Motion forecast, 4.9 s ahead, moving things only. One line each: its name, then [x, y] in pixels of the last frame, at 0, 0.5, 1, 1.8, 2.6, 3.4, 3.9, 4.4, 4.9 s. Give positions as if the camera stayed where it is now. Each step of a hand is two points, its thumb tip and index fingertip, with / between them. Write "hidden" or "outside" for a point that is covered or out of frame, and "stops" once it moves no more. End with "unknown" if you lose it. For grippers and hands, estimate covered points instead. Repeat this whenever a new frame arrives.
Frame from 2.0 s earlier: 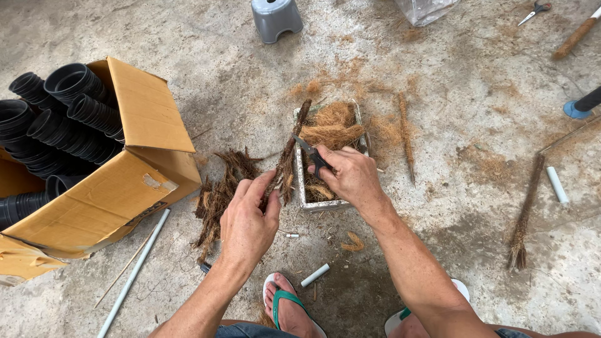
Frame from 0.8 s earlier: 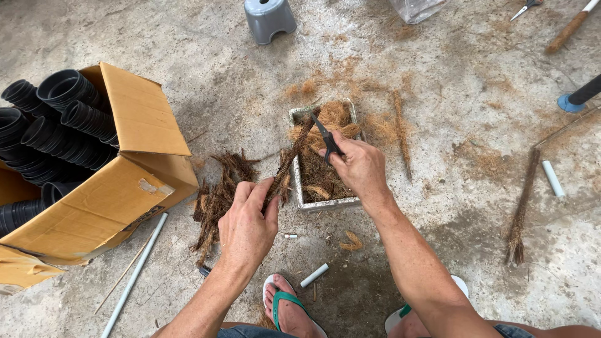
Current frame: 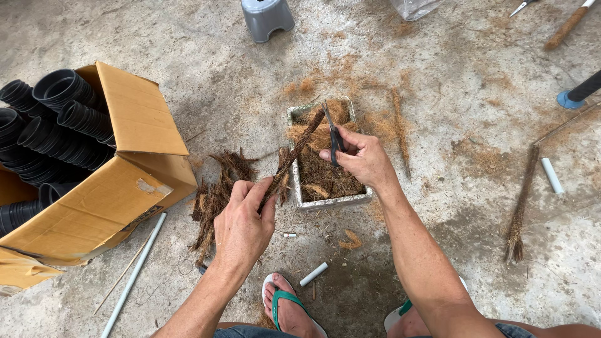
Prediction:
dark brown fiber-wrapped stick: [289, 160] [289, 159] [285, 156] [276, 151] [279, 155] [272, 145] [198, 144] [196, 163] [200, 167]
black-handled scissors: [333, 134] [334, 135] [331, 138] [297, 164] [299, 160] [292, 165] [294, 174] [280, 187] [277, 185]
left hand: [275, 199]/[270, 181] [274, 199]/[269, 180] [271, 196]/[264, 177] [265, 192]/[259, 173] [268, 193]/[261, 174] [264, 189]/[259, 174] [237, 171]/[235, 164] [244, 172]/[242, 162] [244, 175]/[241, 165]
right hand: [324, 155]/[331, 131] [325, 155]/[331, 133] [318, 158]/[326, 135] [298, 180]/[299, 156] [301, 180]/[307, 152] [300, 185]/[297, 159] [286, 199]/[286, 169] [276, 213]/[281, 191] [279, 206]/[279, 177]

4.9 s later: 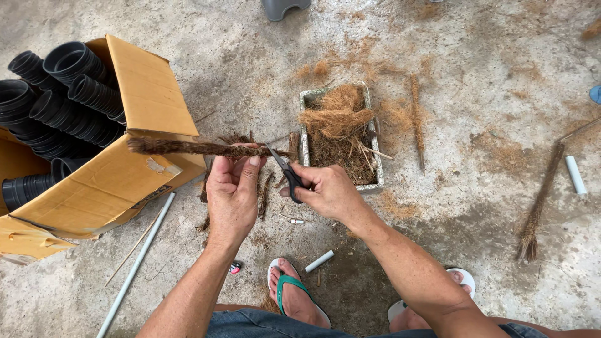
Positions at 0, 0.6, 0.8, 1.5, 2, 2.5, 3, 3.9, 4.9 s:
dark brown fiber-wrapped stick: [208, 149] [176, 164] [176, 165] [186, 166] [195, 173] [184, 168] [187, 171] [186, 175] [197, 175]
black-handled scissors: [287, 171] [301, 160] [292, 167] [295, 166] [296, 166] [297, 166] [302, 159] [290, 169] [298, 169]
left hand: [253, 159]/[251, 148] [224, 152]/[216, 145] [222, 151]/[216, 146] [241, 157]/[231, 150] [253, 162]/[242, 151] [243, 157]/[232, 150] [243, 157]/[232, 152] [238, 156]/[227, 152] [257, 164]/[245, 154]
right hand: [288, 192]/[290, 162] [290, 181]/[300, 165] [283, 189]/[294, 159] [285, 190]/[299, 161] [289, 189]/[288, 168] [289, 188]/[295, 167] [295, 180]/[294, 156] [284, 195]/[290, 168] [292, 189]/[289, 171]

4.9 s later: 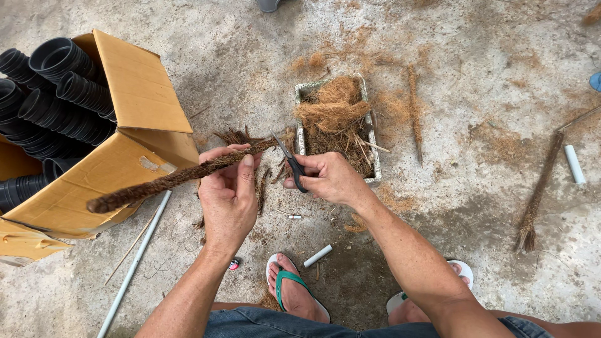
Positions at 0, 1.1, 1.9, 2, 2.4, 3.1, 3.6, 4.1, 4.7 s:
dark brown fiber-wrapped stick: [188, 174] [179, 180] [205, 196] [205, 195] [198, 192] [195, 195] [203, 195] [203, 198] [208, 201]
left hand: [249, 161]/[237, 150] [227, 159]/[221, 154] [248, 175]/[250, 165] [247, 174]/[250, 166] [242, 170]/[246, 167] [240, 165]/[243, 167] [247, 170]/[254, 173] [247, 169]/[254, 178] [245, 179]/[255, 185]
right hand: [287, 184]/[285, 166] [284, 190]/[291, 167] [286, 188]/[287, 171] [288, 187]/[288, 170] [292, 187]/[296, 174] [290, 190]/[294, 171] stops

